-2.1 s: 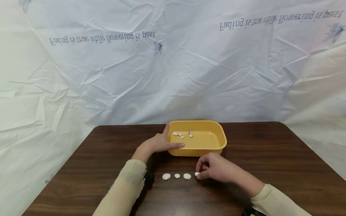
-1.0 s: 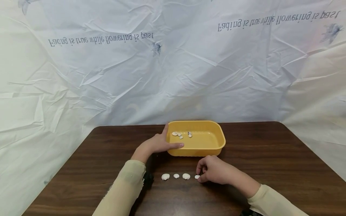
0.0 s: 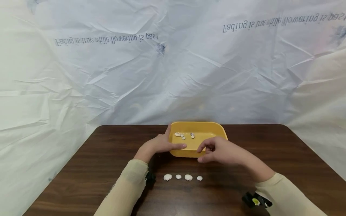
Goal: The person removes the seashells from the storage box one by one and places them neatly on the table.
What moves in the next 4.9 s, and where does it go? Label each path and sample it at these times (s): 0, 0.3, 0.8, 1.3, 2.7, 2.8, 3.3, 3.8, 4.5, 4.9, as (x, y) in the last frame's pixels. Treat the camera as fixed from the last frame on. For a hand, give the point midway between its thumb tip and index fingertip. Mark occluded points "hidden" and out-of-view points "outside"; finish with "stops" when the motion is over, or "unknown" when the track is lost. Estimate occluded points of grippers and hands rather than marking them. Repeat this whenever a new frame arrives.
small white seashell: (192, 137) (192, 137) (192, 137) (193, 136) (193, 132) (194, 131) (204, 133) (206, 151) (208, 171) (211, 177)
right hand: (199, 159) (192, 139) (193, 135) (193, 138) (194, 135) (194, 134) (205, 136) (207, 155) (209, 174) (212, 181)

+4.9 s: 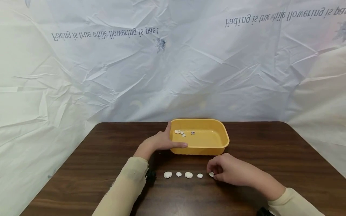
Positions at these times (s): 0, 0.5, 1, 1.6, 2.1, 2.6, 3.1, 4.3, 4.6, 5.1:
right hand: (213, 179) (215, 181) (213, 183) (209, 182) (211, 181) (212, 173) (201, 143) (195, 136) stops

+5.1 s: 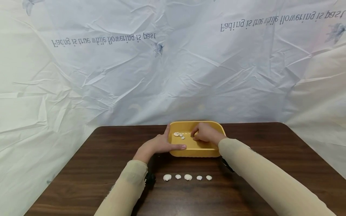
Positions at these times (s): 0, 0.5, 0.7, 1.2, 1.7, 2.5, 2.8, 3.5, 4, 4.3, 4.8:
small white seashell with dark interior: (192, 137) (193, 136) (193, 136) (192, 136) (195, 127) (206, 131) (210, 147) (217, 173) (217, 175) (218, 177) (219, 178)
right hand: (194, 139) (193, 138) (193, 139) (193, 138) (195, 128) (209, 136) (217, 151) (219, 176) (219, 179) (219, 179) (223, 182)

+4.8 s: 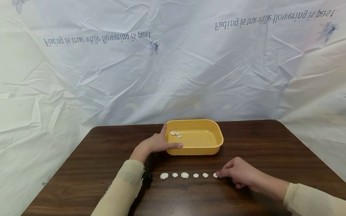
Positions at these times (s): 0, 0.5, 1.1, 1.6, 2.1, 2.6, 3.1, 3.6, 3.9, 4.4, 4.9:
larger white seashell: (173, 133) (173, 133) (173, 133) (173, 133) (173, 133) (173, 133) (169, 134) (170, 132) (173, 126) (178, 121) (190, 121)
right hand: (219, 179) (218, 180) (212, 171) (183, 135) (173, 134) (174, 135) (170, 138) (171, 134) (174, 128) (179, 122) (189, 121)

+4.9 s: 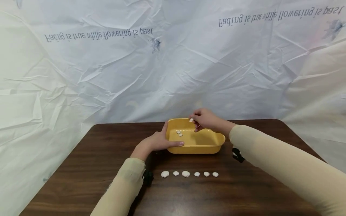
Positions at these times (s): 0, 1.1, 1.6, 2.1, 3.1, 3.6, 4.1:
larger white seashell: (191, 120) (197, 120) (211, 131) (219, 151) (225, 173) stops
right hand: (190, 119) (197, 122) (211, 134) (219, 154) (226, 176) stops

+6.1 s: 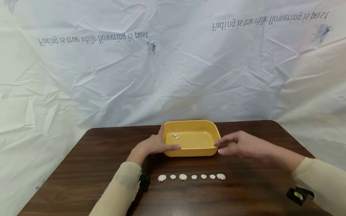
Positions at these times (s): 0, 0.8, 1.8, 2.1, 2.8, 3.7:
small white seashell: (177, 137) (177, 137) (177, 138) (176, 137) (191, 139) (191, 140)
small white seashell: (175, 135) (175, 135) (175, 135) (179, 136) (188, 138) (187, 137)
right hand: (218, 151) (179, 130) (176, 137) (177, 139) (190, 136) (191, 142)

